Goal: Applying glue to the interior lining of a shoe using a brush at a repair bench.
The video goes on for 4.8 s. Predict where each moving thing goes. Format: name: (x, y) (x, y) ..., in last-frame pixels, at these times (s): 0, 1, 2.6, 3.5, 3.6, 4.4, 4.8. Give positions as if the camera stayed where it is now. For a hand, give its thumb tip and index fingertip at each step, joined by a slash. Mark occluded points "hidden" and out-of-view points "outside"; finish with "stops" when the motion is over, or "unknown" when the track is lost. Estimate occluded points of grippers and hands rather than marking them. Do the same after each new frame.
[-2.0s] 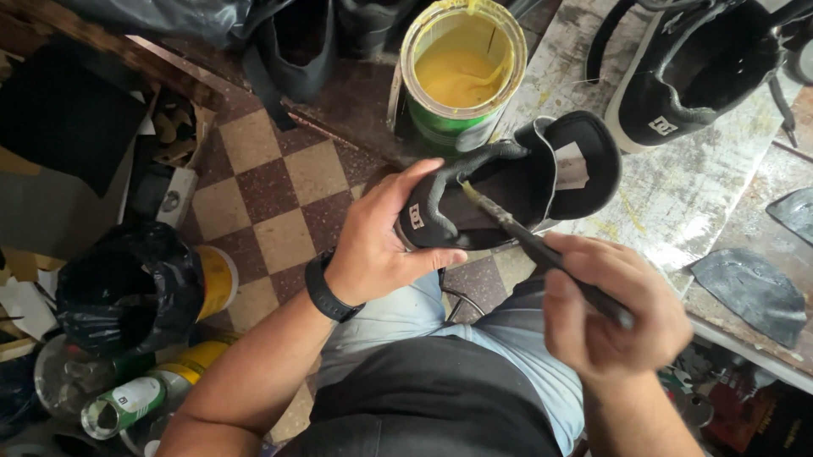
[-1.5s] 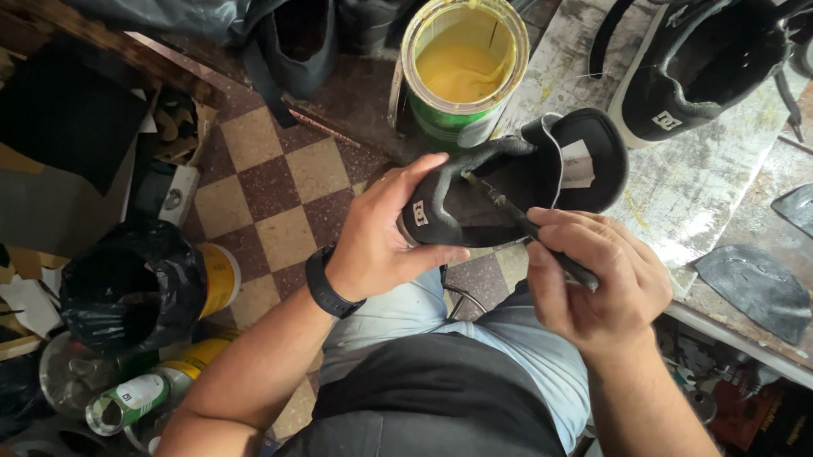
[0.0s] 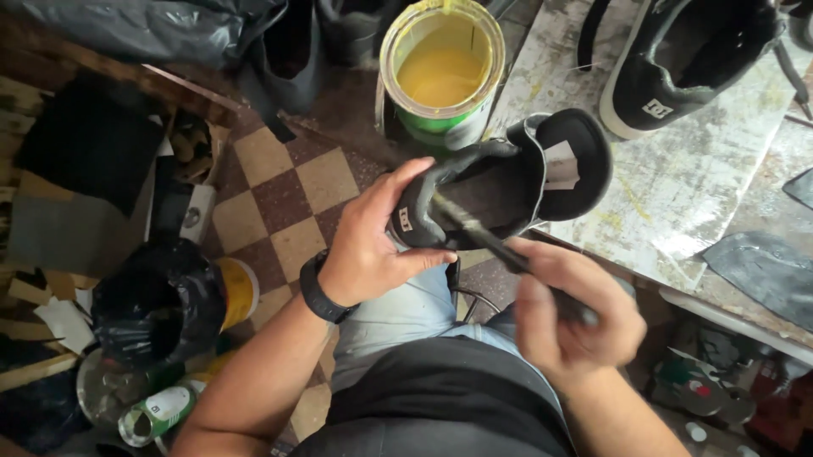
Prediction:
black-handled glue brush: (512, 256) (566, 244) hidden (524, 223) stops
right hand: (531, 277)/(546, 265) (624, 265)/(641, 250) unknown

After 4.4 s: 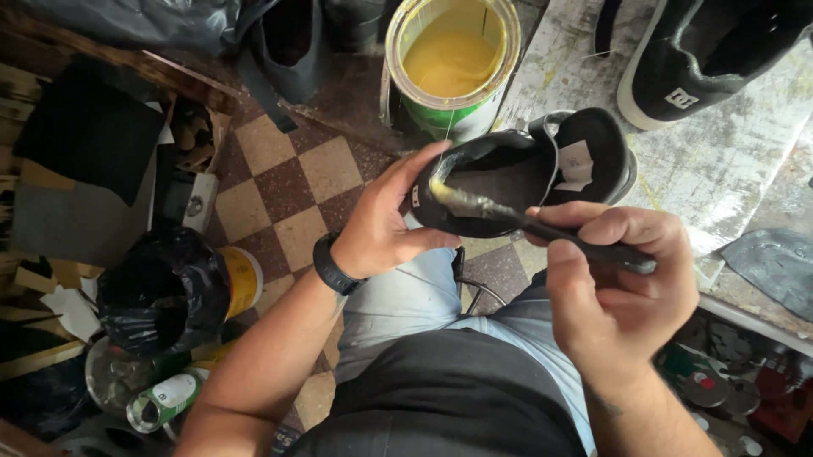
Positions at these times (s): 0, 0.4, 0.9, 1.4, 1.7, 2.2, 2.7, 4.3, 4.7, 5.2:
black DC sneaker with white sole: (522, 176) (526, 176) (527, 175) (530, 178) (533, 180) (529, 180) (514, 170) (527, 180) (539, 174) (539, 176)
black-handled glue brush: (540, 228) (542, 224) (541, 224) (509, 227) (508, 223) (499, 231) (564, 203) (706, 212) (548, 252) (559, 252)
left hand: (459, 242)/(445, 144) (459, 241)/(446, 145) (459, 238)/(447, 142) (461, 240)/(451, 142) (462, 237)/(452, 141) (460, 238)/(452, 142) (461, 237)/(449, 141) (438, 200)/(444, 151) (443, 204)/(451, 148) (459, 208)/(454, 152)
right hand: (563, 240)/(596, 241) (568, 235)/(599, 225) (542, 236)/(580, 239) (506, 235)/(529, 230) (508, 231)/(522, 211) (500, 236)/(510, 217) (609, 172)/(600, 185) outside (557, 259)/(604, 255) (551, 254)/(602, 243)

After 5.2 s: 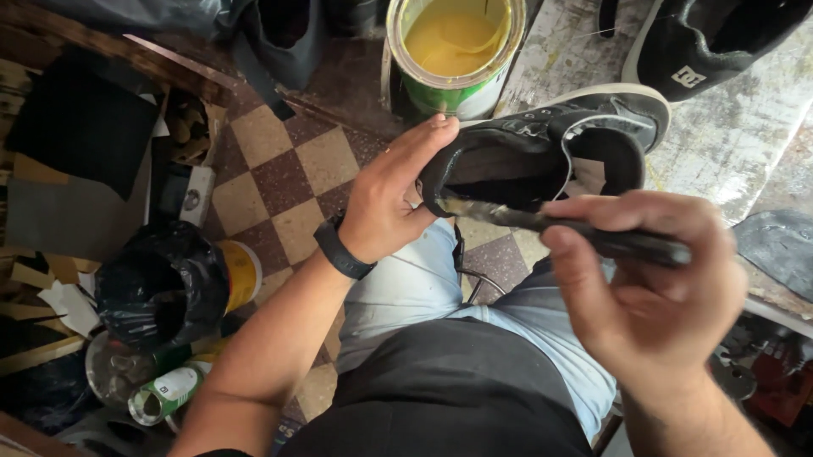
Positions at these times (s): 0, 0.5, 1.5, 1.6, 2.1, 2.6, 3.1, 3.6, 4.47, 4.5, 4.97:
black DC sneaker with white sole: (540, 155) (542, 154) (537, 153) (539, 154) (543, 158) (539, 166) (541, 169) (542, 174) (545, 179) (544, 180) (551, 170)
black-handled glue brush: (561, 228) (564, 212) (551, 193) (568, 200) (545, 204) (597, 224) (527, 239) (529, 246) (537, 245) (536, 248) (556, 242)
left hand: (458, 190)/(452, 132) (446, 185)/(452, 135) (427, 188)/(457, 143) (414, 193)/(457, 143) (409, 196)/(464, 154) (420, 196)/(467, 162) (423, 194)/(465, 168) (441, 189)/(473, 171) (454, 197)/(480, 180) (454, 198)/(480, 180) (427, 189)/(470, 172)
right hand: (553, 231)/(606, 218) (547, 197)/(606, 187) (539, 172)/(590, 160) (559, 175)/(621, 168) (531, 192)/(575, 177) (588, 226)/(643, 211) (521, 227)/(531, 219) (526, 230)/(527, 231) (523, 232)/(548, 222) (520, 231)/(545, 222) (557, 237)/(588, 230)

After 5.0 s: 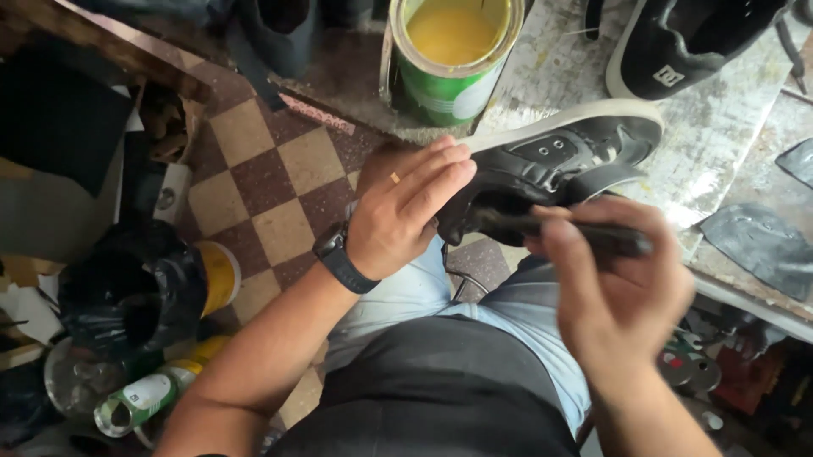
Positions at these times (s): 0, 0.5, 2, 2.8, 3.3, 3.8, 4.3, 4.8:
black DC sneaker with white sole: (546, 165) (526, 162) (529, 160) (540, 168) (540, 164) (536, 165) (517, 152) (522, 148)
black-handled glue brush: (555, 230) outside (671, 253) (518, 226) (540, 237) (523, 240) (506, 217) (509, 221)
left hand: (426, 184)/(470, 166) (429, 206)/(444, 154) (438, 201)/(449, 146) (435, 195)/(455, 169) (440, 195)/(449, 162) (438, 197)/(446, 160) (446, 209)/(436, 143) (455, 211)/(444, 143)
right hand: (556, 225)/(585, 218) outside (799, 273)/(695, 274) (525, 231)/(529, 216) (564, 242)/(563, 234) (525, 255)/(533, 231) (505, 230)/(505, 205) (508, 233)/(518, 209)

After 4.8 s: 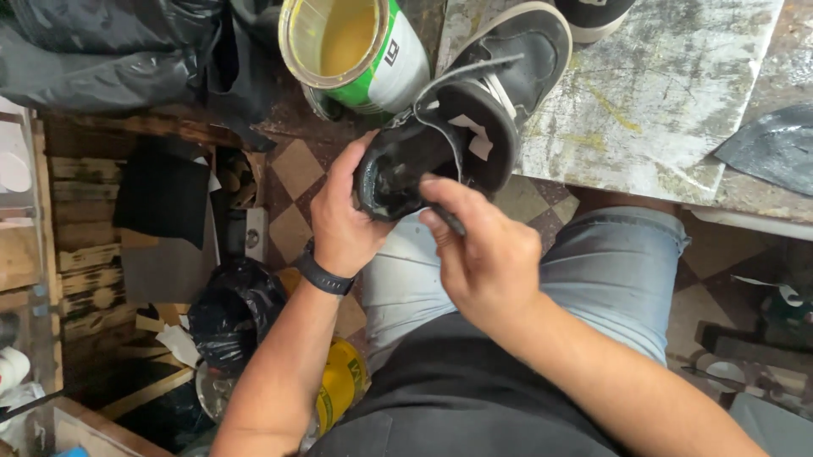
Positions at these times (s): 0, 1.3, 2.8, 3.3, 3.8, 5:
black DC sneaker with white sole: (457, 119) (464, 123) (444, 127) (454, 121) (455, 123) (459, 136)
black-handled glue brush: (426, 202) (424, 199) outside (544, 213) (415, 197) (447, 221)
left hand: (408, 201)/(373, 138) (408, 190)/(376, 133) (387, 192)/(366, 126) (394, 198)/(371, 127) (406, 198)/(369, 130) (355, 203)/(373, 156)
right hand: (430, 214)/(430, 188) (429, 203)/(427, 188) outside (604, 255)/(583, 212) (420, 201)/(425, 188) (457, 226)/(459, 205)

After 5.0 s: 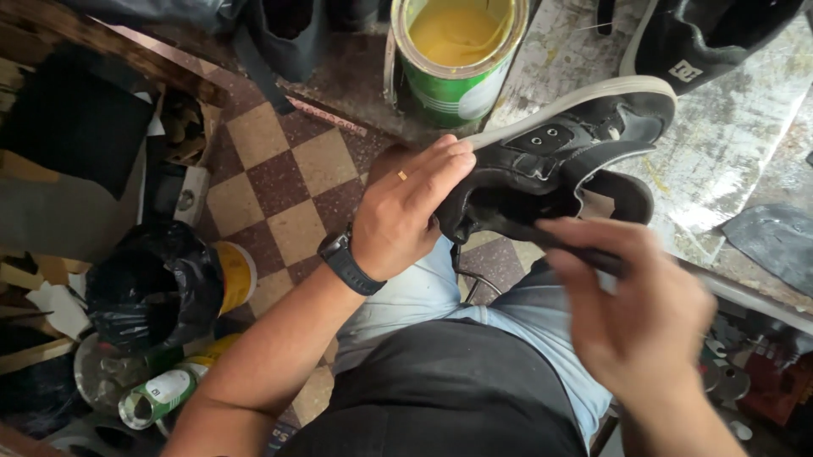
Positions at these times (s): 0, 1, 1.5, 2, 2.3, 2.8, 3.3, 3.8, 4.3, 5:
black DC sneaker with white sole: (556, 160) (545, 150) (547, 145) (547, 144) (545, 145) (534, 137) (533, 130) (535, 127) (539, 130) (513, 153)
black-handled glue brush: (553, 241) (557, 276) (556, 274) (578, 243) (582, 240) (606, 228) (557, 202) (560, 195) (554, 189) outside
left hand: (411, 198)/(469, 157) (450, 202)/(463, 138) (456, 200)/(462, 137) (451, 201)/(462, 137) (458, 202)/(461, 137) (477, 224)/(458, 131) (480, 221)/(456, 127) (481, 220)/(459, 128) (482, 219)/(462, 127) (476, 217)/(458, 126)
right hand: (562, 247)/(574, 229) (600, 302)/(618, 286) (597, 301)/(614, 287) (623, 266)/(640, 258) (627, 261)/(644, 252) (629, 265)/(661, 253) (576, 228)/(595, 223) (574, 224)/(591, 214) (562, 211)/(573, 202) outside

